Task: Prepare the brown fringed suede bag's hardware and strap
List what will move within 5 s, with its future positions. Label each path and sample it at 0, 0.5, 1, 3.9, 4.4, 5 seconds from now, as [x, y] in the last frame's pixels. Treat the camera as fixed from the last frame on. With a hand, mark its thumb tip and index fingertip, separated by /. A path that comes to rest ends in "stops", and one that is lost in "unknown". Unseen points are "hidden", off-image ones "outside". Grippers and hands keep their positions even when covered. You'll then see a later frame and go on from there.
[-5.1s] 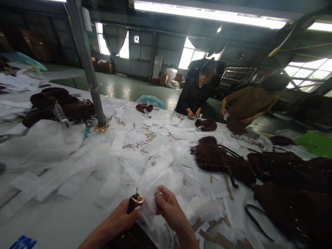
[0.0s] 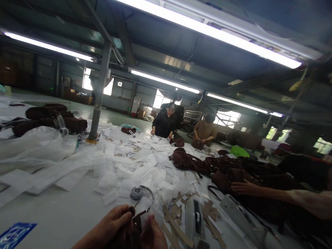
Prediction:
brown fringed suede bag: [134, 239] [127, 226] stops
brown strap with gold buckle: [131, 213] [127, 213] [134, 210] [139, 199] [134, 200] [126, 201]
white foam wrapping sleeve: [146, 223] [144, 212] [148, 208] [142, 194] [137, 194] [133, 192]
left hand: [135, 211]/[134, 219] [139, 216]/[136, 212] [137, 204]/[138, 213] [141, 200]/[140, 205] [131, 204]/[135, 197] [123, 206]/[121, 215]
right hand: [149, 216]/[147, 218] [149, 206]/[143, 212] [152, 204]/[148, 210] [143, 197]/[140, 211] [138, 198]/[135, 210] [129, 199]/[125, 211]

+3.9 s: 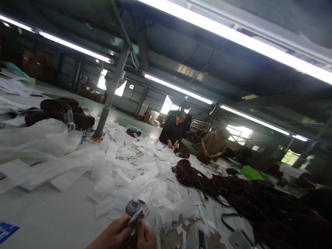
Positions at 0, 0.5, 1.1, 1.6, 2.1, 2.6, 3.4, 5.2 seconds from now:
brown fringed suede bag: [130, 243] [130, 243] [130, 243] [130, 243] [130, 243] [130, 243] [130, 243] outside
brown strap with gold buckle: [133, 221] [127, 223] [119, 221] [106, 232] [105, 227] [97, 236] [102, 244] outside
white foam wrapping sleeve: [139, 215] [132, 215] [128, 210] [113, 223] [110, 224] [107, 225] [105, 240] [99, 245]
left hand: [136, 226]/[134, 231] [124, 229]/[129, 217] [113, 228]/[110, 239] [101, 243]/[104, 237] [99, 238]/[104, 238] [91, 245]/[97, 230] outside outside
right hand: [139, 219]/[132, 236] [132, 221]/[127, 235] [122, 219]/[115, 234] [111, 223]/[105, 242] unknown

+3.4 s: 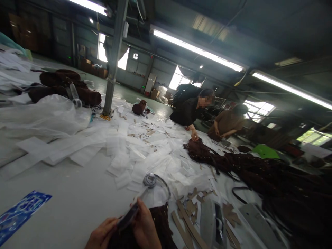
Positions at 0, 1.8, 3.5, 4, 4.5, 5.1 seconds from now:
brown fringed suede bag: [153, 230] outside [149, 240] stops
brown strap with gold buckle: [128, 217] [119, 220] [123, 215] [139, 215] [141, 223] [144, 218]
white foam wrapping sleeve: [130, 214] [125, 216] [126, 210] [142, 213] [143, 222] [147, 218]
left hand: [116, 228]/[123, 222] [112, 231]/[114, 229] [116, 225]/[125, 225] unknown
right hand: [138, 198]/[134, 203] outside [131, 194]/[128, 196] [157, 198]/[156, 195] [162, 204]/[163, 198] [162, 199]/[165, 192]

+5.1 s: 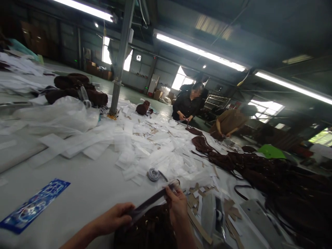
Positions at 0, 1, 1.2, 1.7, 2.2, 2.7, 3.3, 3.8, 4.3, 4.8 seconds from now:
brown strap with gold buckle: [151, 201] [163, 186] [163, 192] [166, 194] [160, 204] [157, 212] [164, 209] [149, 219] [152, 205] [148, 202]
white foam wrapping sleeve: [154, 201] [164, 184] [163, 193] [166, 195] [160, 205] [158, 213] [167, 209] [160, 207] [153, 205] [148, 202]
left hand: [134, 218]/[135, 218] [159, 192]/[158, 198] [161, 197]/[155, 205] [165, 197]/[158, 203] [151, 211]/[144, 218] [138, 205]/[132, 220] [163, 208]/[155, 214] [150, 227]/[151, 229] [147, 206]/[145, 215] [144, 199]/[141, 211]
right hand: [166, 185]/[169, 181] [163, 183]/[164, 181] [170, 184]/[169, 185] [173, 184]/[169, 186] [175, 187]/[175, 196] [178, 199]/[176, 208] [186, 196]/[183, 192] [151, 198]/[150, 206] [163, 182]/[159, 187] [159, 188]/[153, 191]

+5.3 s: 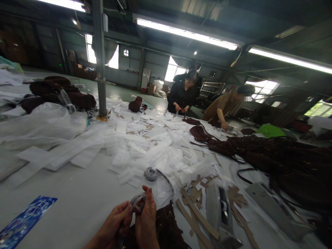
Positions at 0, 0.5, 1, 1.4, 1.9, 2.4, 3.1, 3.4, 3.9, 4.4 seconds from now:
brown strap with gold buckle: [138, 203] [134, 204] [139, 208] [139, 208] [138, 214] [141, 212] [145, 213] [145, 214] [146, 216] [143, 216]
white foam wrapping sleeve: [138, 203] [134, 203] [139, 206] [140, 208] [138, 213] [142, 212] [145, 213] [146, 214] [147, 216] [143, 216]
left hand: [135, 203]/[135, 210] [129, 197]/[129, 208] [136, 197]/[135, 207] [137, 202]/[139, 207] [136, 206]/[139, 212] [141, 205]/[144, 212] [141, 213]/[147, 214] [142, 213]/[147, 215] [144, 211]/[146, 219] [142, 213]/[146, 223]
right hand: [151, 189]/[144, 188] [143, 195]/[136, 195] [139, 206]/[136, 203] [139, 211]/[137, 205] [134, 215]/[134, 210] [140, 211]/[138, 210] [144, 214]/[145, 210] [143, 216]/[142, 209] [141, 216]/[139, 214] [139, 221]/[140, 214]

